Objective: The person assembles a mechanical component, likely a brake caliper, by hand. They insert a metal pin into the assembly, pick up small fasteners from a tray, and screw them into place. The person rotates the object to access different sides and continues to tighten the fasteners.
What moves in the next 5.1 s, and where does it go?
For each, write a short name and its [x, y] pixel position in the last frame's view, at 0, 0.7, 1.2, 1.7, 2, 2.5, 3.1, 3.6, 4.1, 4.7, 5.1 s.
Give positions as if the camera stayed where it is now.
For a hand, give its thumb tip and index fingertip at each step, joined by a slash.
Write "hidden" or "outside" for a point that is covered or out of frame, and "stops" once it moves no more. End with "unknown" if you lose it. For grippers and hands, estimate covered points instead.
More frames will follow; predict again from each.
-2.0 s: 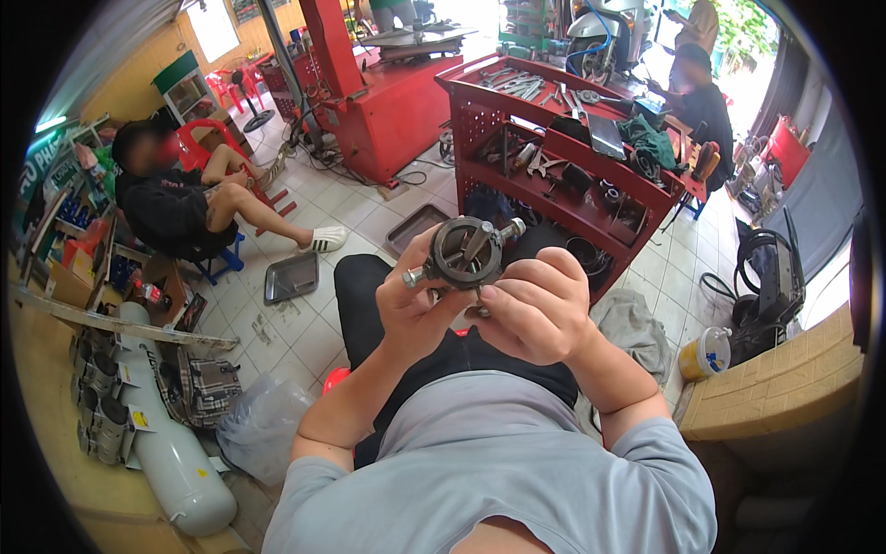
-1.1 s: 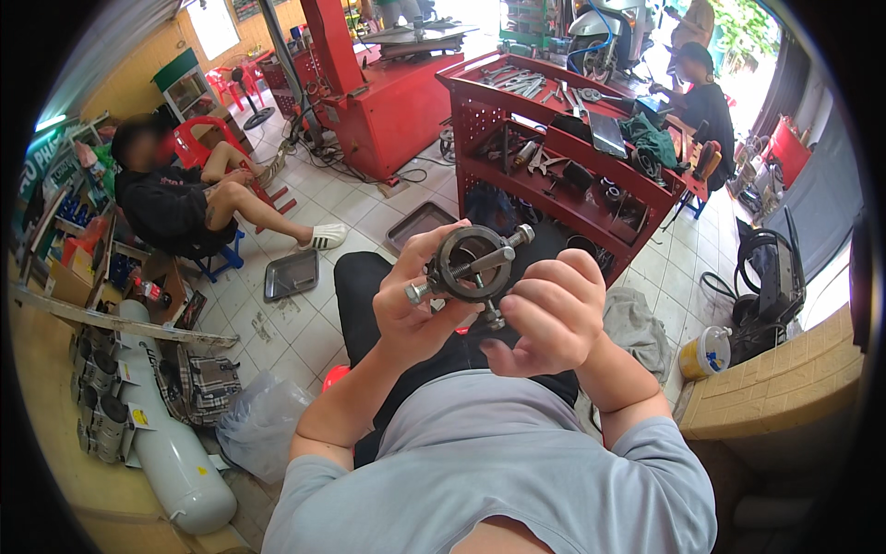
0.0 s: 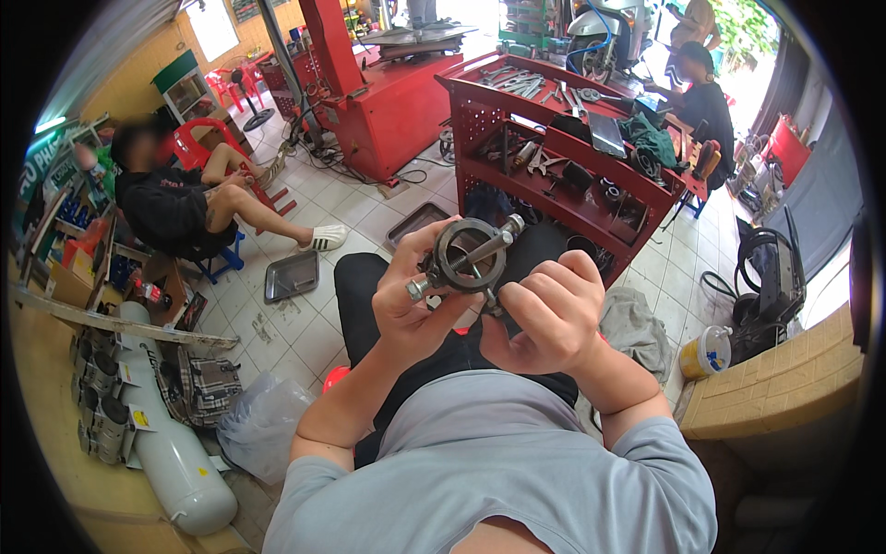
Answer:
cylindrical metal puller assembly: [468, 258] [458, 244] [461, 245] [458, 238] [453, 234] [440, 230] [436, 228] [435, 228] [452, 234] [462, 237] [465, 245]
left hand: [479, 296]/[473, 265] [470, 280]/[464, 254] [475, 280]/[466, 247] [468, 273]/[462, 247] [465, 268]/[459, 248] [456, 261]/[449, 239] [453, 259]/[444, 238] [451, 258]/[443, 240] [466, 264]/[456, 240] [470, 259]/[445, 238] [481, 269]/[449, 249]
right hand: [495, 309]/[516, 304] [491, 296]/[513, 296] [489, 295]/[505, 292] [484, 283]/[499, 279] [480, 279]/[497, 270] [483, 287]/[479, 252] [482, 293]/[485, 277] [480, 288]/[478, 251] [480, 270]/[502, 243] [487, 253]/[491, 235] [489, 265]/[487, 246]

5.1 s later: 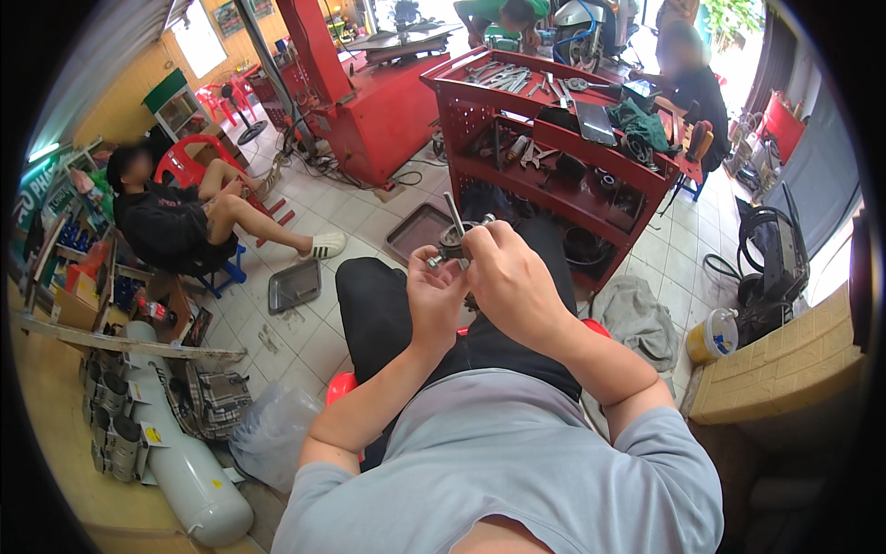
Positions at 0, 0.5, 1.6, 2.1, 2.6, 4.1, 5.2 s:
cylindrical metal puller assembly: [454, 245] [453, 249] [430, 272] [432, 268] [440, 255] [432, 232] [451, 280]
left hand: [472, 268]/[440, 250] [485, 280]/[466, 250] [476, 297]/[457, 272] [481, 296]/[461, 275] [477, 273]/[468, 257] [426, 220]/[436, 229] [462, 272]/[452, 288]
right hand: [478, 264]/[474, 245] [483, 266]/[479, 246] [473, 286]/[470, 265] [477, 283]/[475, 261] [478, 255]/[470, 211] [456, 254]/[460, 252] [452, 279]/[451, 277]

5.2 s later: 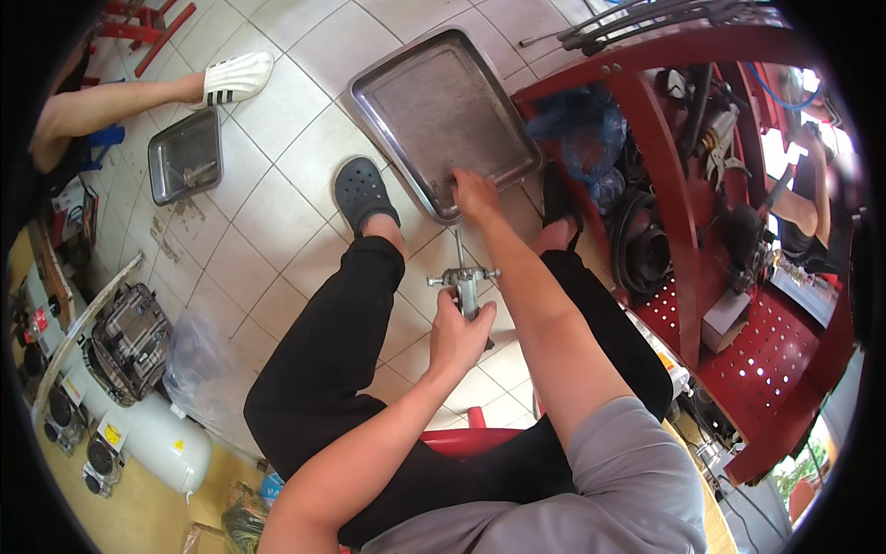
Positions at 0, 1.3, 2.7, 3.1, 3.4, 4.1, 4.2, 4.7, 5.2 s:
cylindrical metal puller assembly: [467, 289] [462, 296] [466, 276] [464, 236] [501, 408] outside outside outside outside
long steel bolt: hidden hidden hidden [540, 174] [589, 410] outside outside outside outside
left hand: [494, 303]/[461, 296] [492, 306]/[468, 302] [495, 278]/[483, 276] [522, 246]/[495, 219] [552, 422]/[539, 380] outside outside outside outside
right hand: [456, 186]/[455, 178] [442, 193]/[444, 185] [446, 180]/[454, 186] [567, 173]/[544, 192] [600, 402]/[574, 425] outside outside outside outside

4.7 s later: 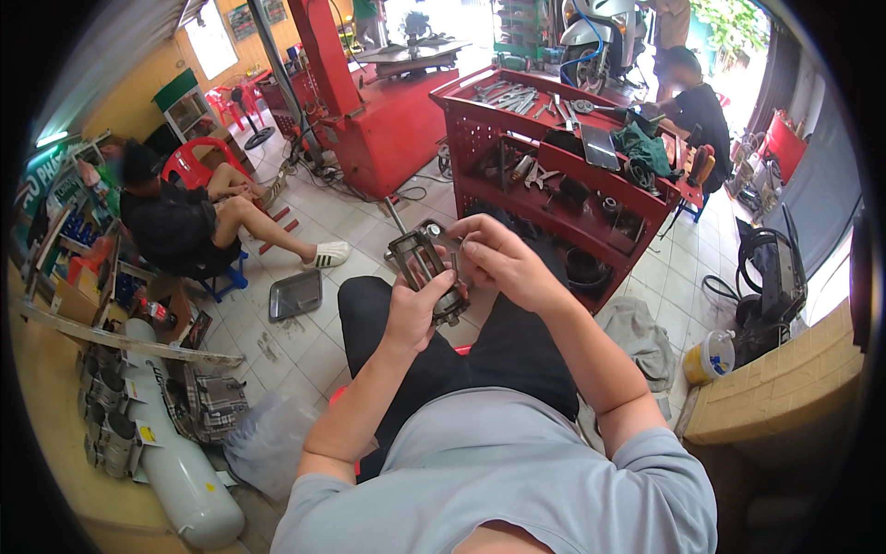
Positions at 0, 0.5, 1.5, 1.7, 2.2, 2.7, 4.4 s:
cylindrical metal puller assembly: [422, 266] [431, 275] [420, 275] [428, 278] [441, 287] [441, 288] [432, 284]
long steel bolt: [458, 258] [465, 271] [460, 274] [467, 283] [482, 300] [484, 299] [473, 291]
left hand: [448, 272]/[441, 251] [458, 283]/[451, 260] [452, 287]/[443, 257] [458, 292]/[450, 259] [471, 310]/[467, 275] [473, 312]/[470, 277] [464, 303]/[456, 267]
right hand: [468, 242]/[448, 235] [463, 248]/[463, 247] [469, 262]/[453, 255] [475, 267]/[461, 262] [494, 286]/[477, 281] [495, 284]/[479, 277] [492, 277]/[500, 285]

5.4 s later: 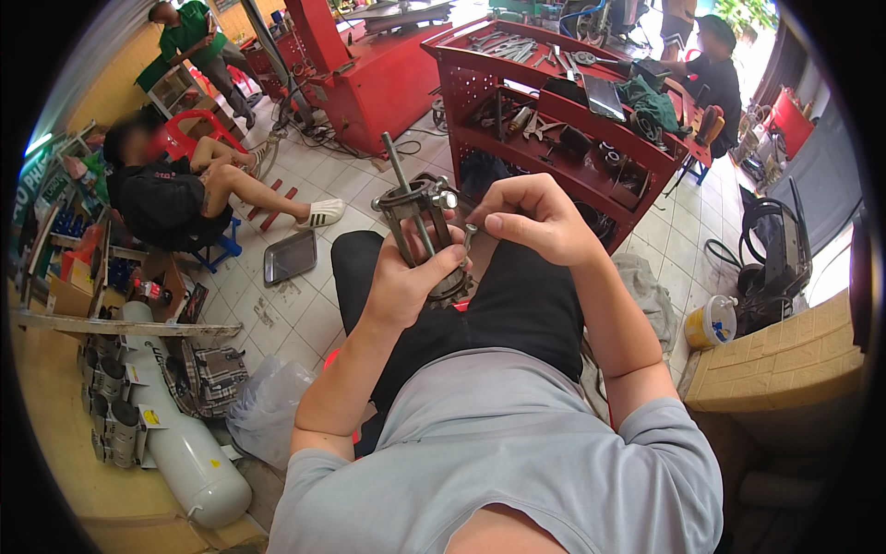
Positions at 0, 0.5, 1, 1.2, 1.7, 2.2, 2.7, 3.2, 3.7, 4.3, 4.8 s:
cylindrical metal puller assembly: [422, 233] [422, 231] [420, 227] [413, 227] [408, 229] [400, 228] [396, 225] [396, 226] [403, 230] [387, 232] [401, 236]
long steel bolt: [468, 240] [466, 237] [469, 219] [461, 210] [453, 210] [448, 207] [445, 206] [451, 213] [452, 210] [439, 215] [460, 187]
left hand: [457, 252]/[447, 215] [457, 247]/[450, 214] [444, 232]/[445, 211] [431, 223]/[436, 207] [424, 219]/[436, 208] [425, 220]/[426, 209] [422, 219]/[422, 208] [421, 220]/[422, 208] [424, 219]/[429, 207] [414, 233]/[410, 194] [423, 243]/[420, 209]
right hand: [487, 221]/[489, 231] [482, 220]/[477, 225] [483, 200]/[475, 202] [480, 192]/[471, 193] [474, 198]/[462, 192] [471, 202]/[457, 188] [487, 226]/[464, 198] [483, 235]/[468, 222] [473, 211]/[474, 213] [460, 208]/[455, 224] [478, 186]/[473, 204]

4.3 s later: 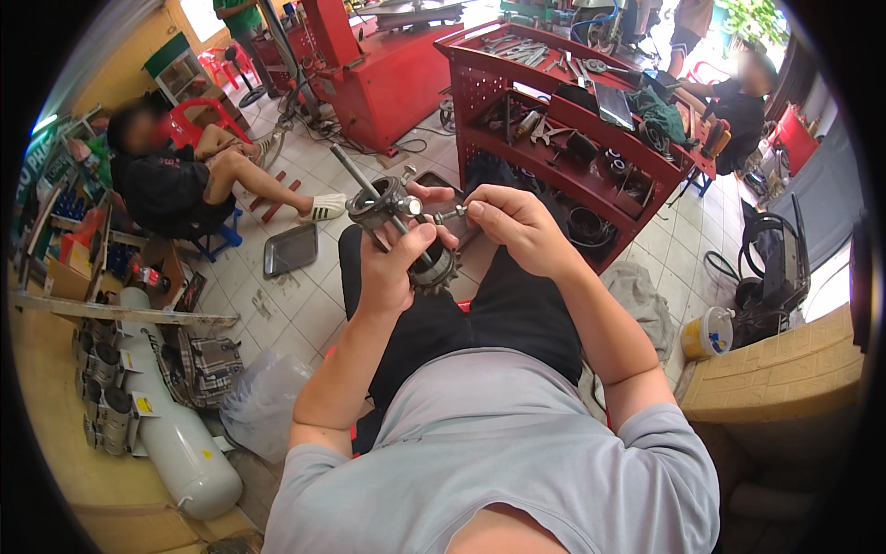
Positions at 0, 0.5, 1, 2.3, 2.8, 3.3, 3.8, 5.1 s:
cylindrical metal puller assembly: [399, 227] [412, 232] [409, 233] [419, 228] [429, 228] [426, 224] [444, 240] [434, 230]
long steel bolt: [451, 213] [474, 186] [467, 205] [468, 214] [470, 217] hidden hidden hidden
left hand: [426, 229]/[424, 190] [435, 240]/[433, 206] [441, 241]/[433, 200] [446, 229]/[444, 203] [453, 224]/[449, 209] [455, 219]/[451, 206] [461, 234]/[473, 226] [437, 215]/[443, 203]
right hand: [473, 207]/[466, 223] [492, 186]/[485, 203] [490, 194]/[485, 206] [485, 204]/[485, 218] [479, 211]/[479, 222] [470, 200]/[467, 212] [453, 225]/[450, 228] [463, 208]/[455, 206]

